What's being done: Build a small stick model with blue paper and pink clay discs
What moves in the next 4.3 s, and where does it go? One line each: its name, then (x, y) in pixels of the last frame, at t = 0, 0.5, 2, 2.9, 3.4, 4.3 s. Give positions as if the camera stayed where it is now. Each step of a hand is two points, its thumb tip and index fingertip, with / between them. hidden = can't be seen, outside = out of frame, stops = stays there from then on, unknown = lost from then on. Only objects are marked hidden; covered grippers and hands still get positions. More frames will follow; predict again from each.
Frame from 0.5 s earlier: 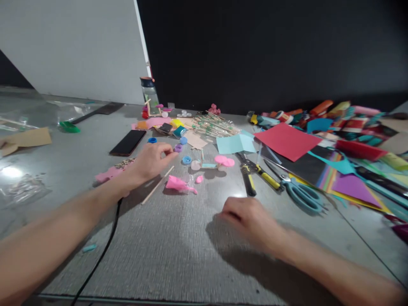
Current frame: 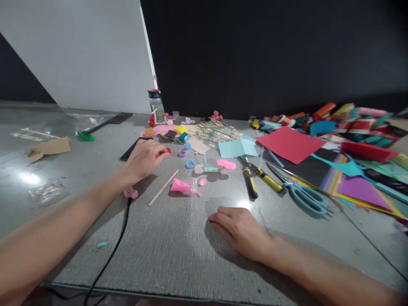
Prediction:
small stick model with blue paper roll: (210, 169) (210, 169) hidden (219, 163) (216, 165) (211, 167)
pink clay disc: (230, 166) (230, 166) (230, 165) (228, 164) (226, 165) (238, 180)
left hand: (169, 153)/(166, 158) (146, 144)/(144, 137) (228, 167)/(227, 162) (220, 165)/(222, 157) (220, 166)/(223, 158) (244, 174)/(239, 176)
right hand: (213, 222)/(211, 225) (213, 223)/(211, 225) (228, 169)/(231, 167) (228, 168)/(226, 164) (226, 165)/(226, 168) (234, 187)/(234, 175)

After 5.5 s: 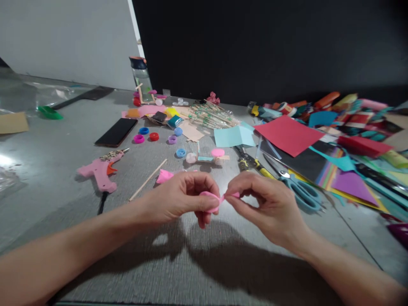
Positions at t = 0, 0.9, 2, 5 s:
pink clay disc: (211, 202) (162, 174) hidden hidden
small pink clay lump: hidden (192, 178) (196, 191) hidden
left hand: (224, 206)/(216, 206) (173, 172)/(171, 169) (177, 177)/(174, 181) (180, 155)/(213, 132)
right hand: (228, 194)/(229, 200) (193, 178)/(192, 183) (198, 182)/(200, 191) (171, 208)/(174, 122)

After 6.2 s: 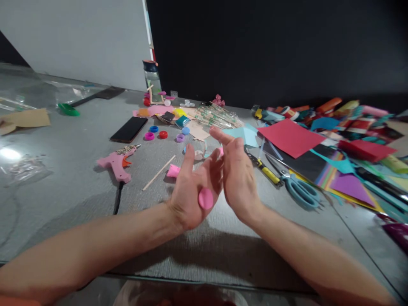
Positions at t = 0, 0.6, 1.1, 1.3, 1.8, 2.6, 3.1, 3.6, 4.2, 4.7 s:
small stick model with blue paper roll: (198, 154) hidden hidden hidden hidden hidden hidden hidden hidden (221, 152)
pink clay disc: (206, 199) (194, 186) (190, 184) (189, 184) (191, 184) (193, 182) (224, 150) (216, 153) (225, 154) (237, 151)
left hand: (190, 144)/(225, 144) (180, 125)/(222, 127) (189, 129)/(214, 128) (191, 126)/(217, 127) (185, 125)/(217, 126) (176, 115)/(220, 126) (230, 160)/(224, 161) (227, 159)/(222, 156) (224, 150)/(219, 146) (221, 158)/(225, 142)
right hand: (233, 143)/(206, 136) (199, 201)/(197, 137) (179, 221)/(199, 150) (184, 227)/(199, 155) (185, 232)/(200, 156) (196, 184)/(195, 179) (221, 151)/(223, 153) (219, 152)/(224, 158) (231, 152)/(235, 153) (235, 151)/(242, 152)

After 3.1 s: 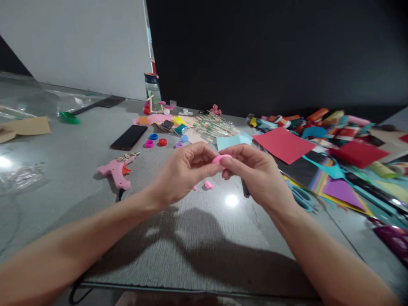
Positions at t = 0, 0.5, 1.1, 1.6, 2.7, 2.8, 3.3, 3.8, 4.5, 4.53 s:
pink clay disc: (221, 159) (215, 162) (222, 162) (233, 159) (229, 161) stops
left hand: (227, 168)/(222, 168) (224, 166)/(220, 164) (221, 158)/(217, 154) (218, 165)/(222, 149) (222, 158)/(227, 155) stops
right hand: (218, 159)/(220, 161) (217, 160)/(221, 165) (228, 160)/(231, 161) (232, 158)/(238, 159) (227, 154)/(233, 158) (228, 153)/(233, 158) (229, 157)/(231, 159) (237, 155)/(232, 157) (236, 164)/(229, 154) (238, 163)/(231, 153)

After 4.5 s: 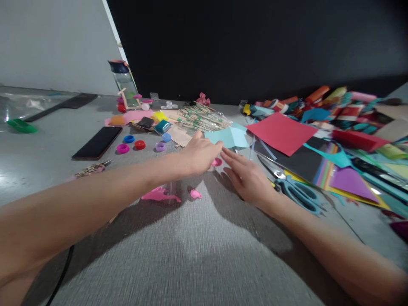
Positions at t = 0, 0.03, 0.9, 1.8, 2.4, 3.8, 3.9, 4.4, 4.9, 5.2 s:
plastic bag of pink clay: (159, 195) (159, 195) (159, 195) (159, 195) (155, 195) (163, 189) (163, 190) (167, 189) (161, 189) (162, 190)
left hand: (210, 160)/(215, 154) (210, 160)/(215, 154) (204, 131)/(196, 140) (120, 166)/(124, 166) (128, 193)/(135, 197) (155, 182)/(150, 191) (155, 181)/(150, 194) (161, 179)/(148, 193) (165, 197)/(152, 199) (166, 199)/(158, 202)
right hand: (226, 168)/(218, 155) (228, 166)/(220, 153) (234, 163)/(232, 168) (191, 200)/(188, 201) (171, 205)/(172, 203) (173, 187)/(173, 187) (173, 188)/(178, 188) (169, 203)/(167, 198) (165, 206)/(164, 203) (164, 206)/(163, 196)

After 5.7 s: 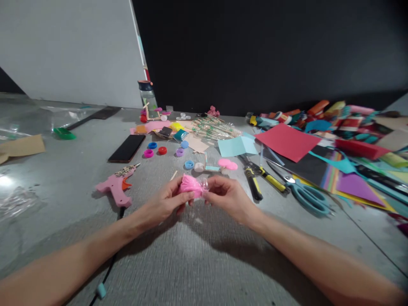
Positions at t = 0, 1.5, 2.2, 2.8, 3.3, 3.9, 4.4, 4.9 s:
plastic bag of pink clay: (192, 185) (181, 176) (168, 173) (165, 179) (159, 188) stops
small pink clay lump: hidden (218, 177) (189, 201) (180, 184) (186, 210) (142, 217) (178, 208) (177, 219)
left hand: (198, 193)/(194, 195) (184, 178)/(180, 176) (167, 165)/(167, 168) (181, 172)/(189, 168) (178, 194)/(185, 191) (141, 204)/(150, 201) (179, 187)/(184, 188) (146, 176)/(163, 172)
right hand: (200, 195)/(201, 192) (217, 176)/(217, 185) (191, 204)/(191, 207) (192, 191)/(190, 195) (201, 222)/(193, 193) (187, 205)/(189, 212) (192, 217)/(185, 215) (178, 218)/(180, 223)

